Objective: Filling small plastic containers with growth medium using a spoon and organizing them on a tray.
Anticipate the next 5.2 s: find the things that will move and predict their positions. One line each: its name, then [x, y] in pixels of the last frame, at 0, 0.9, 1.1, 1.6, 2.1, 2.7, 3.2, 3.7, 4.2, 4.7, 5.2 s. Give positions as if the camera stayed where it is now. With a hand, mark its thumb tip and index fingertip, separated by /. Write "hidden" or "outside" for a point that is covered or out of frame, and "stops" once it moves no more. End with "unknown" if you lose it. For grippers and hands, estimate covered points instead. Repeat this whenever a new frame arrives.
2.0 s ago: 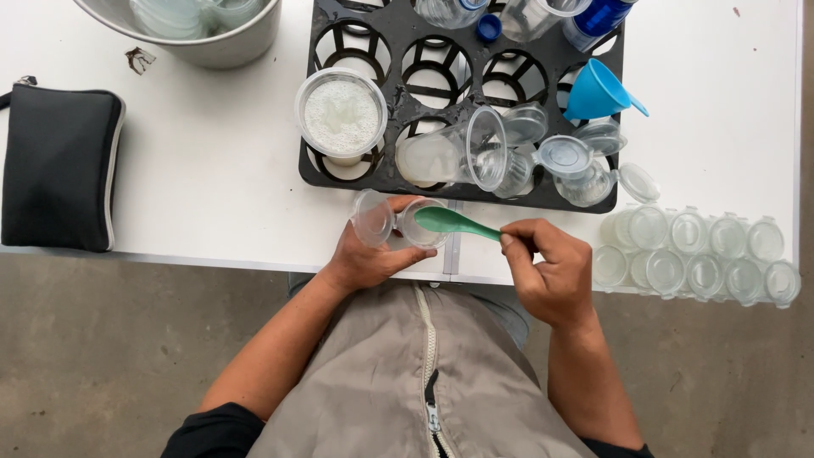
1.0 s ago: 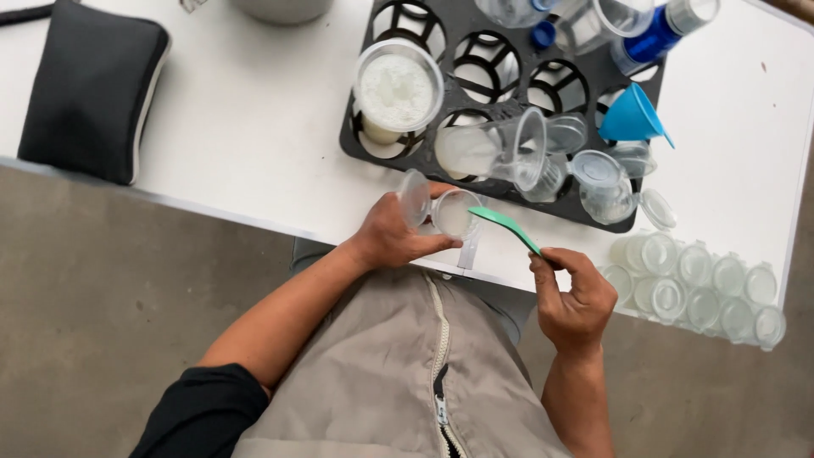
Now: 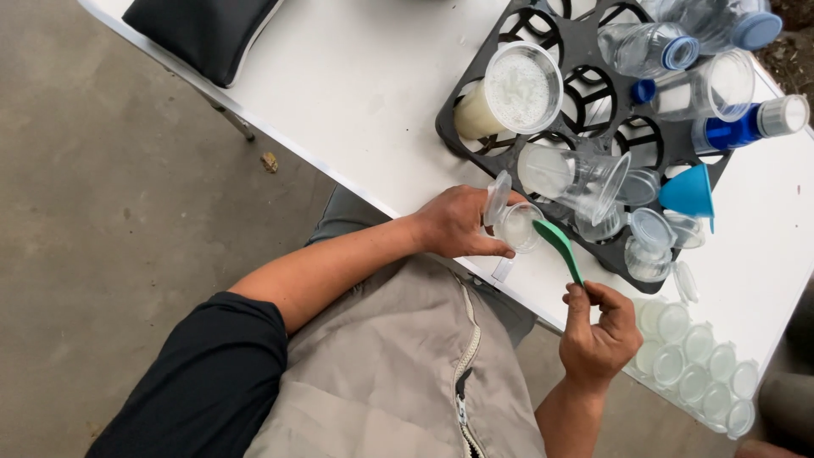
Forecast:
green plastic spoon: [561, 244] [566, 232] [564, 235] [563, 243] [574, 229] [571, 231] stops
small clear container with hinged lid: [519, 226] [529, 225] [534, 225] stops
left hand: [509, 257]/[526, 208] [528, 252]/[542, 204] [532, 253]/[542, 206] [533, 245]/[546, 202] stops
right hand: [578, 287]/[589, 284] [578, 256]/[584, 255] [564, 247]/[570, 244] [563, 252]/[562, 252] [573, 237]/[571, 237] [571, 238]/[569, 237] [567, 244]/[567, 244] [566, 244]/[564, 245] [568, 245]/[566, 243] stops

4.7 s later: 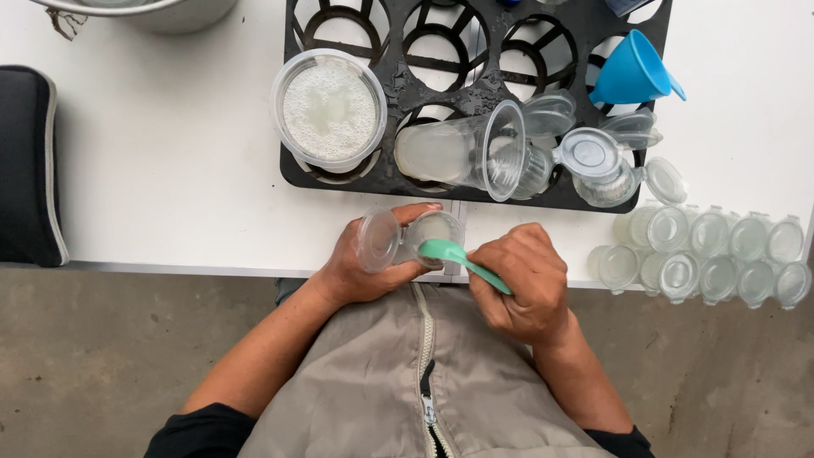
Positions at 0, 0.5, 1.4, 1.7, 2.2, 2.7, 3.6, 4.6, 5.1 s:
green plastic spoon: [460, 258] [459, 256] [508, 258] [546, 187] [487, 180] [481, 160] stops
small clear container with hinged lid: [432, 237] [433, 236] [431, 237] [432, 238] [432, 238] [432, 241] [471, 253] stops
left hand: [439, 260]/[435, 206] [438, 262]/[434, 206] [437, 266]/[433, 208] [437, 265]/[434, 209] [436, 266]/[433, 209] [440, 267]/[435, 211] [410, 252]/[431, 205] [401, 231]/[422, 210] [416, 232]/[420, 219]
right hand: [470, 259]/[468, 260] [470, 256]/[464, 257] [518, 262]/[522, 262] [564, 207]/[567, 198] [520, 206]/[538, 182] [435, 277]/[461, 222] [464, 278]/[494, 231] stops

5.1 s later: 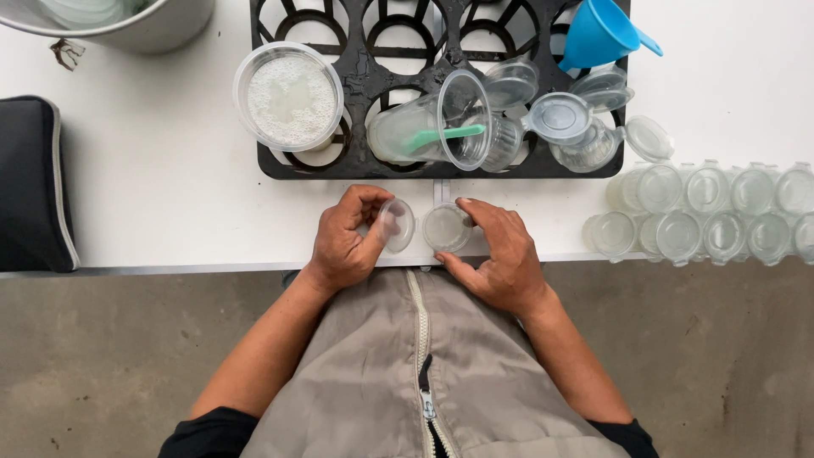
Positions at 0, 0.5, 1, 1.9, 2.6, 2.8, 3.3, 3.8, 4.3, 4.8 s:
left hand: [388, 211]/[391, 199] [421, 230]/[424, 206] [431, 233]/[434, 213] [429, 221]/[430, 219] [430, 219]/[431, 222] [429, 219]/[430, 222] [429, 214]/[432, 217] [416, 221]/[431, 219] [416, 228]/[434, 208] [417, 228]/[435, 213]
right hand: [439, 252]/[462, 199] [439, 254]/[459, 200] [473, 215]/[468, 198] [461, 225]/[460, 221] [449, 212]/[460, 223] [451, 214]/[460, 221] [457, 244]/[457, 210] [428, 225]/[458, 213] [439, 242]/[453, 208] [465, 217]/[458, 211]

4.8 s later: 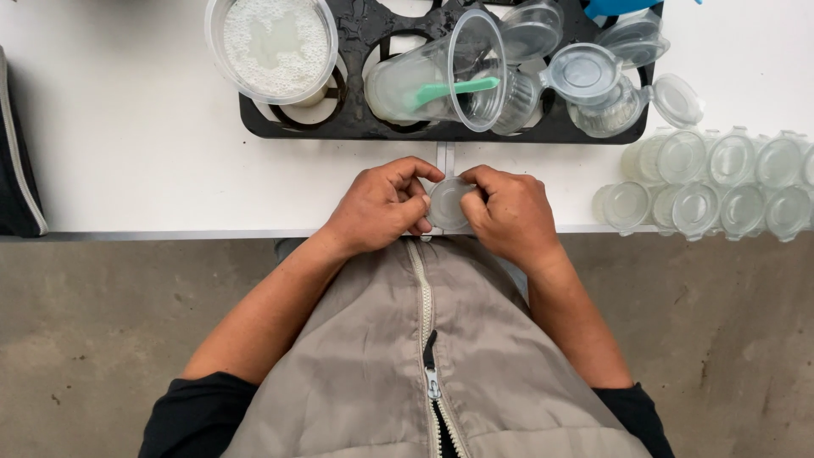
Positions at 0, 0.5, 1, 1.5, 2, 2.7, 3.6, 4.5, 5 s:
small clear container with hinged lid: [452, 204] [453, 204] [458, 205] [463, 203] [519, 215] [596, 242] [566, 246] [621, 223] [661, 210]
left hand: [420, 201]/[440, 184] [422, 202]/[440, 183] [441, 190]/[449, 191] [439, 192]/[444, 184] [488, 217]/[481, 212] [573, 236]/[564, 232] [553, 220]/[549, 221] [613, 197]/[601, 199] [640, 197]/[641, 189]
right hand: [472, 189]/[464, 183] [448, 195]/[466, 187] [478, 191]/[461, 184] [484, 198]/[481, 183] [520, 226]/[530, 216] [611, 236]/[604, 230] [570, 233]/[567, 228] [612, 246]/[598, 253] [659, 233]/[640, 242]

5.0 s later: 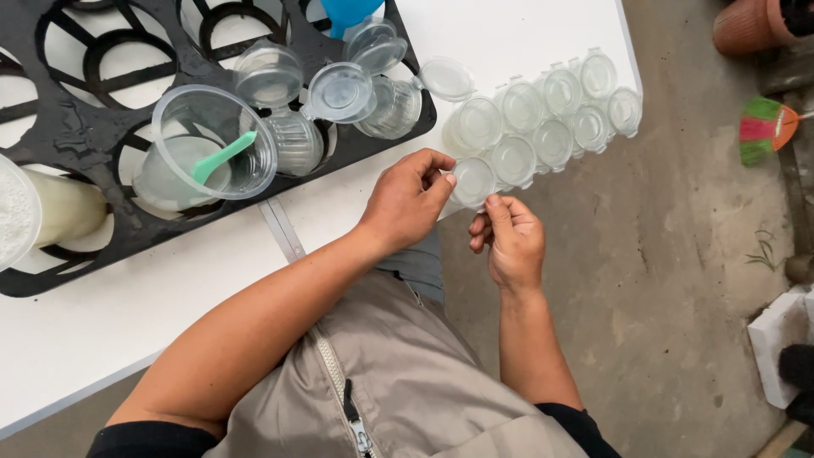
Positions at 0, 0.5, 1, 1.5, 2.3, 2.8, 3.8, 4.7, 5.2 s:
small clear container with hinged lid: [294, 141] [294, 141] [294, 141] [292, 138] [275, 184] [201, 218] [217, 211] [221, 248] [195, 265]
nested clear containers with hinged lids: [303, 134] [303, 134] [303, 134] [296, 130] [262, 186] [138, 251] [149, 267] [208, 325] [247, 167]
left hand: [449, 178]/[451, 169] [440, 201]/[438, 180] [341, 265]/[350, 230] [249, 276]/[253, 243] [290, 244]/[133, 145] [226, 283]/[163, 163] [247, 257]/[202, 177] [246, 288]/[216, 218] [203, 322]/[152, 238]
right hand: [494, 195]/[485, 208] [515, 201]/[505, 217] [347, 151]/[342, 147] [346, 108]/[342, 109] [353, 120]/[348, 131] [289, 246]/[262, 218] [274, 256]/[262, 253] [285, 291]/[254, 205] [298, 172]/[304, 108]

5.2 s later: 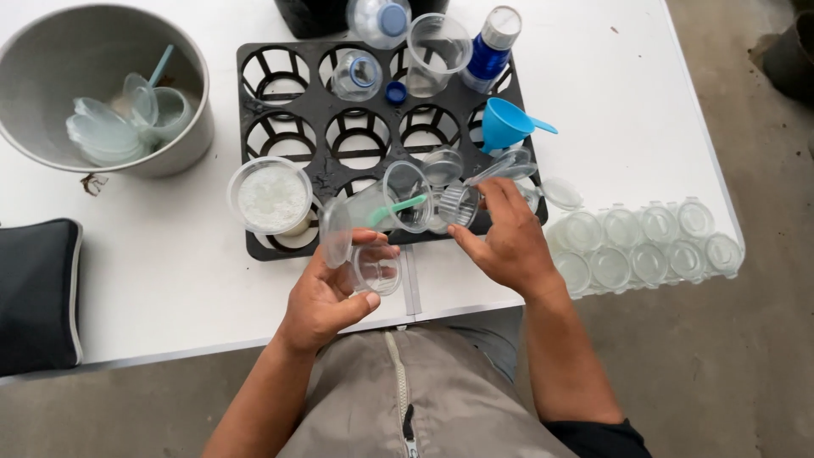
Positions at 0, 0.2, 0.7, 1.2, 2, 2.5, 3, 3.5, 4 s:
green plastic spoon: [398, 206] [398, 206] [389, 208] [386, 210] [400, 216] [448, 207] [432, 256] [418, 267] [420, 269]
small clear container with hinged lid: [375, 267] [364, 269] [347, 270] [339, 271] [356, 269] [375, 271] [385, 272] stops
nested clear containers with hinged lids: [459, 204] [453, 204] [423, 209] stops
left hand: [381, 298]/[373, 237] [369, 298]/[358, 239] [354, 298]/[342, 240] [347, 299]/[335, 241] [369, 296]/[343, 254] [390, 298]/[358, 264] [399, 297]/[369, 267] stops
right hand: [454, 227]/[473, 188] [445, 228]/[469, 186] [426, 211]/[417, 204] [414, 202]/[416, 201] [440, 205]/[440, 216] [496, 205]/[492, 218] [483, 246]/[479, 256] [459, 279]/[457, 279] [464, 282]/[462, 283]

